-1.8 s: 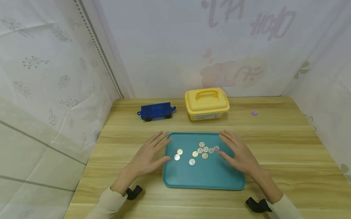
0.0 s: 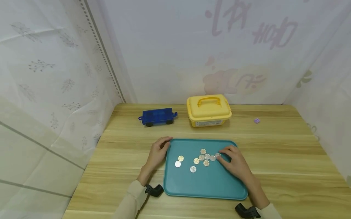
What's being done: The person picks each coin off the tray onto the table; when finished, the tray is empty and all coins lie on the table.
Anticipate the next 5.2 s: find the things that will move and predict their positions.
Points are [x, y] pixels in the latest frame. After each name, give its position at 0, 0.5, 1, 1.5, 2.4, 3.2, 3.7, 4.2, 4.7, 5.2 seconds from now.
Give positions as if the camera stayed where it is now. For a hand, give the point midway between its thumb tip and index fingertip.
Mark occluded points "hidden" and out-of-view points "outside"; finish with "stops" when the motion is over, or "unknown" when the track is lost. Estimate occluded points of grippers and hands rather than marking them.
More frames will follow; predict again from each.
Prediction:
silver coin: [218, 156] [220, 155] [218, 154] [217, 156] [243, 141] [244, 134] stops
right hand: [215, 157] [216, 155] [214, 155] [212, 158] [239, 142] [241, 136] [241, 135] [241, 136] [241, 135] [245, 135]

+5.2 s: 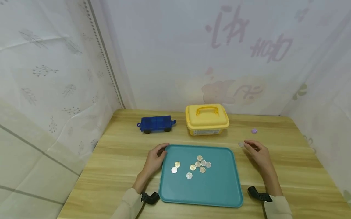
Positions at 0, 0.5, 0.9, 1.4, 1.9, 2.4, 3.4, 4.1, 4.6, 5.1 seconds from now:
silver coin: [208, 165] [208, 165] [208, 165] [208, 164] [209, 162] [208, 160] [209, 160] [217, 151] [235, 144] [246, 144]
right hand: [242, 144] [219, 152] [209, 161] [204, 165] [204, 164] [204, 163] [204, 162] [212, 153] [230, 145] [243, 144]

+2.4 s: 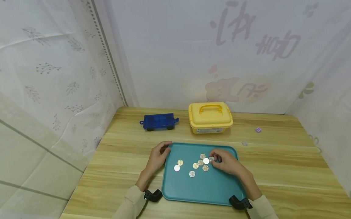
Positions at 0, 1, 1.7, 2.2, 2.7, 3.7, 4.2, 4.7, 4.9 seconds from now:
silver coin: [211, 159] [212, 159] [221, 150] [239, 143] [249, 142] [253, 144] stops
right hand: [207, 162] [207, 161] [215, 152] [233, 144] [247, 143] [250, 145] stops

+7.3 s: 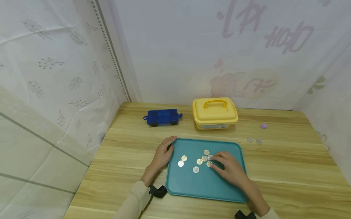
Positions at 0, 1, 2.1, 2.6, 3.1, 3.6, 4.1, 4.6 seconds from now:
pale gold coin: [209, 164] [211, 167] [212, 168] [213, 167] [211, 168] [211, 167] [222, 161] [241, 149]
right hand: [207, 165] [208, 170] [209, 170] [209, 170] [205, 170] [205, 170] [216, 164] [237, 151]

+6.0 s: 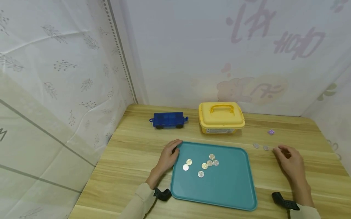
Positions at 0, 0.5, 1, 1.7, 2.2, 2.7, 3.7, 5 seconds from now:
right hand: [275, 149] [273, 148] [273, 149] [273, 148] [274, 148] [275, 148] [242, 150] [212, 163]

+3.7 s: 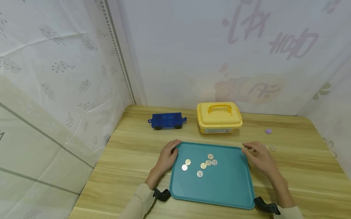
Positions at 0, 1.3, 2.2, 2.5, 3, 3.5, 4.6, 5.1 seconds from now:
silver coin: [214, 162] [214, 162] [215, 161] [215, 160] [216, 156] [217, 157] [254, 146] [277, 148]
right hand: [240, 149] [211, 162] [211, 162] [211, 161] [211, 159] [212, 160] [251, 149] [276, 149]

